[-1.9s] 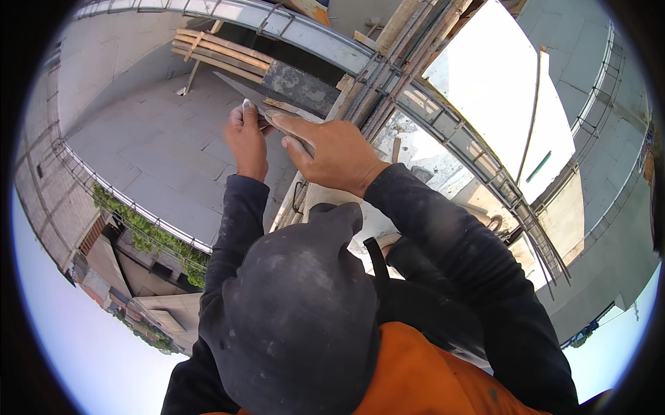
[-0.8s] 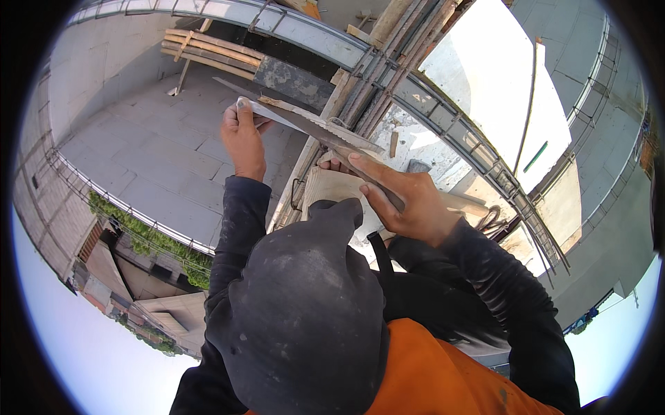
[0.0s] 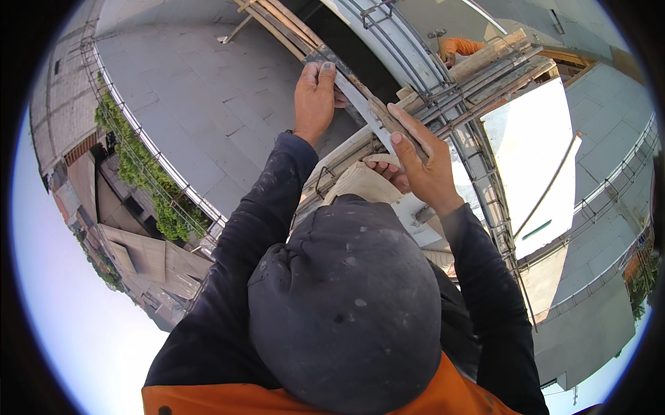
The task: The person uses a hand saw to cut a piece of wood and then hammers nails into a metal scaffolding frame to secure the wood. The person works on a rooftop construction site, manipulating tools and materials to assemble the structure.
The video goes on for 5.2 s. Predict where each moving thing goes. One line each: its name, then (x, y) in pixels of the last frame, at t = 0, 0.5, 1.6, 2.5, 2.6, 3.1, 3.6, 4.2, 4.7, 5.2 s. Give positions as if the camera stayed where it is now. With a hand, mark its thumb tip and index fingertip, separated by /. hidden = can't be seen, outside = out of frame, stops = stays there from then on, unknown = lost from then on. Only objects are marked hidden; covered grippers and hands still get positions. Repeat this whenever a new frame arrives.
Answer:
hand saw with wooden handle: (359, 87) (417, 169) (359, 100) (412, 166) (414, 167) (410, 160) (363, 91) (369, 101) (364, 98) (376, 105)
white tapered wood strip: (362, 106) (363, 117) (363, 104) (355, 114) (357, 113) (357, 113) (362, 107) (360, 110) (354, 100) (347, 97)
left hand: (330, 64)/(335, 76) (321, 70)/(328, 80) (324, 71)/(328, 80) (318, 68)/(322, 81) (320, 68)/(323, 81) (319, 68)/(325, 80) (319, 66)/(324, 79) (312, 54)/(316, 67) (312, 58)/(318, 71) (317, 54)/(323, 67)
right hand: (394, 136)/(392, 106) (450, 245)/(454, 205) (383, 162)/(380, 130) (440, 247)/(447, 211) (435, 246)/(441, 212) (428, 236)/(435, 197) (376, 151)/(376, 117) (365, 159)/(369, 125) (379, 158)/(381, 122) (394, 176)/(397, 138)

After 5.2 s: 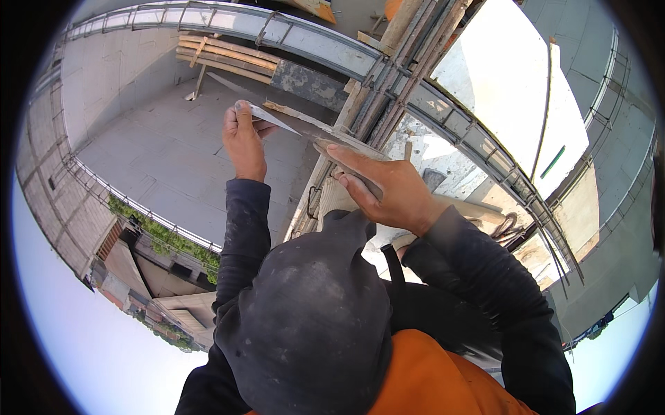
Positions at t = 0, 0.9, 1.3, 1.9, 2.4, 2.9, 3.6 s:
hand saw with wooden handle: (303, 129) (284, 125) (305, 127) (291, 125) (287, 121) (386, 189) (307, 122)
white tapered wood strip: (289, 124) (303, 122) (294, 125) (285, 125) (284, 125) (307, 134) (299, 121)
right hand: (354, 187)/(338, 151) (337, 170)/(318, 138) (354, 178)/(336, 147) (340, 166)/(325, 134) (338, 167)/(320, 139) (423, 267)/(419, 222) (348, 171)/(333, 136)

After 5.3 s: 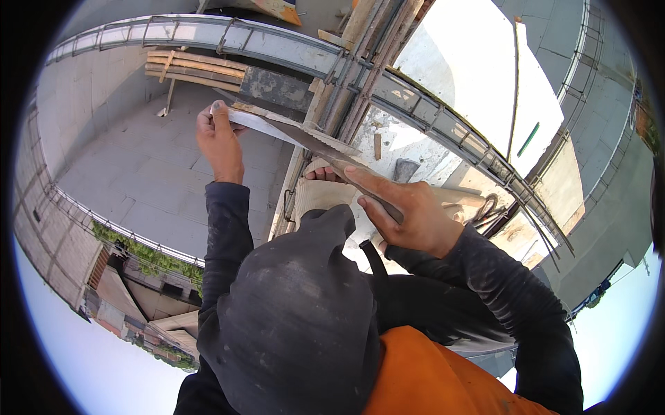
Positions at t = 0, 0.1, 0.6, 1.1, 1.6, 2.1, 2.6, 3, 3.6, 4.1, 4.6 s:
hand saw with wooden handle: (320, 148) (269, 126) (275, 129) (278, 128) (286, 131) (288, 128) (289, 132) (339, 163) (293, 131) (285, 138) (248, 114)
white tapered wood strip: (275, 129) (266, 130) (266, 130) (271, 132) (271, 131) (271, 130) (270, 130) (278, 132) (276, 130) (260, 129) (244, 115)
left hand: (219, 100)/(226, 105) (225, 104)/(230, 109) (223, 105)/(228, 108) (222, 105)/(228, 109) (221, 103)/(227, 107) (219, 104)/(225, 107) (220, 105)/(226, 108) (220, 105)/(225, 108) (219, 105)/(225, 108) (201, 104)/(222, 108) (180, 90)/(198, 88)
right hand: (369, 206)/(350, 170) (317, 172)/(304, 139) (322, 176)/(307, 143) (318, 174)/(304, 141) (326, 178)/(308, 147) (338, 185)/(322, 152) (341, 186)/(324, 153) (377, 220)/(361, 182) (345, 182)/(327, 152) (312, 187)/(297, 150) (281, 143)/(265, 109)

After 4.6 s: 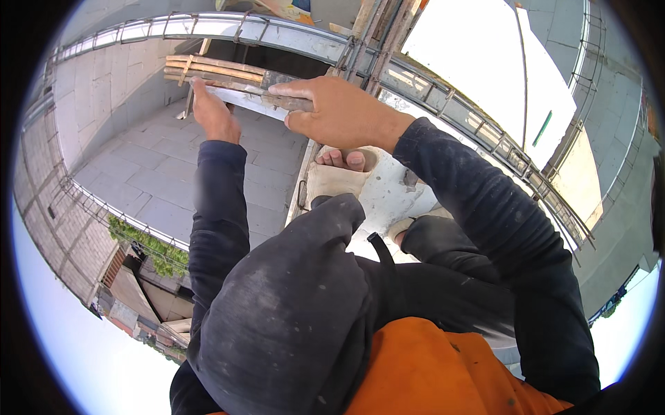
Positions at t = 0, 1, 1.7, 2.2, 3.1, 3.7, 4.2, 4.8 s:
hand saw with wooden handle: (260, 93) (327, 134) (283, 96) (281, 107) (302, 121) (313, 127) (297, 114) (303, 117)
white tapered wood strip: (258, 105) (274, 111) (276, 103) (270, 113) (274, 108) stops
left hand: (196, 80)/(214, 79) (216, 79)/(234, 82) (221, 70)/(236, 75) (216, 82)/(231, 86) (213, 74)/(225, 79) (205, 72)/(220, 79) (209, 70)/(223, 76) (215, 72)/(226, 78)
right hand: (291, 119)/(276, 90) (372, 205)/(359, 159) (328, 149)/(311, 117) (316, 157)/(304, 120) (341, 176)/(326, 134) (360, 189)/(343, 145) (328, 161)/(315, 123) (352, 175)/(338, 135)

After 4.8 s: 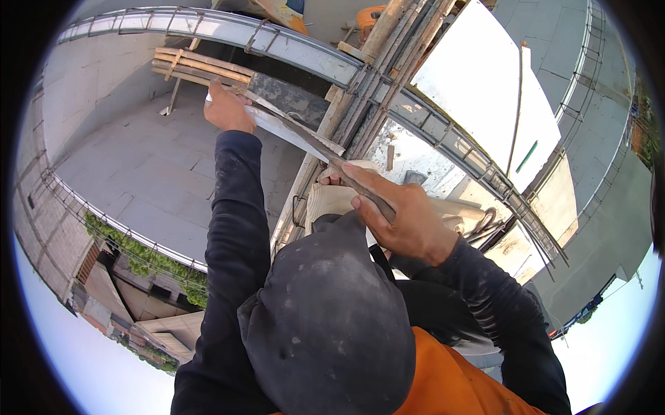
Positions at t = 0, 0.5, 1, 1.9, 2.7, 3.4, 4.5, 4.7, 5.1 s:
hand saw with wooden handle: (317, 144) (340, 163) (354, 174) (351, 176) (319, 153) (371, 153) (325, 171) (325, 156) (303, 151)
white tapered wood strip: (275, 124) (277, 125) (272, 127) (271, 130) (269, 130) (273, 135) (262, 138) (265, 134) (260, 137)
left hand: (217, 78)/(228, 86) (218, 75)/(230, 81) (212, 82)/(224, 90) (211, 86)/(220, 93) (211, 89)/(220, 97) (197, 93)/(211, 107) (184, 103)/(200, 116) (186, 98)/(201, 111) (178, 100)/(196, 115)
right hand: (362, 206)/(350, 166) (383, 223)/(369, 183) (394, 229)/(380, 195) (382, 230)/(369, 191) (350, 208)/(340, 169) (405, 205)/(390, 158) (350, 217)/(342, 185) (344, 199)/(336, 168) (329, 190)/(320, 161)

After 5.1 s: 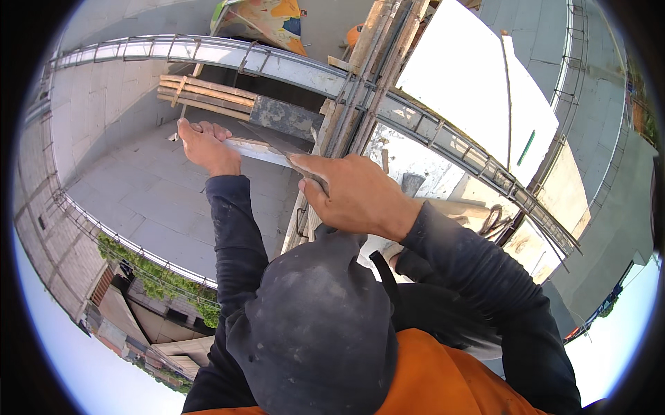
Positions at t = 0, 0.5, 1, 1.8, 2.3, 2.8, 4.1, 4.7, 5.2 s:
hand saw with wooden handle: (283, 150) (437, 96) (453, 145) (456, 153) stops
white tapered wood strip: (256, 150) (224, 149) (230, 166) (247, 161) (149, 156) (310, 58) (416, 30) stops
left hand: (179, 120)/(196, 133) (130, 139)/(147, 137) (119, 108)/(137, 122) (151, 69)/(162, 88) (69, 185)/(84, 178) (156, 84)/(186, 76) (393, 61)/(378, 52) (395, 61)/(373, 51) (392, 72)/(360, 34)
right hand: (316, 189)/(309, 165) (534, 124)/(515, 125) (510, 168)/(504, 175) (338, 202)/(314, 182) (298, 184)/(287, 183) (397, 75)/(380, 75) outside outside outside

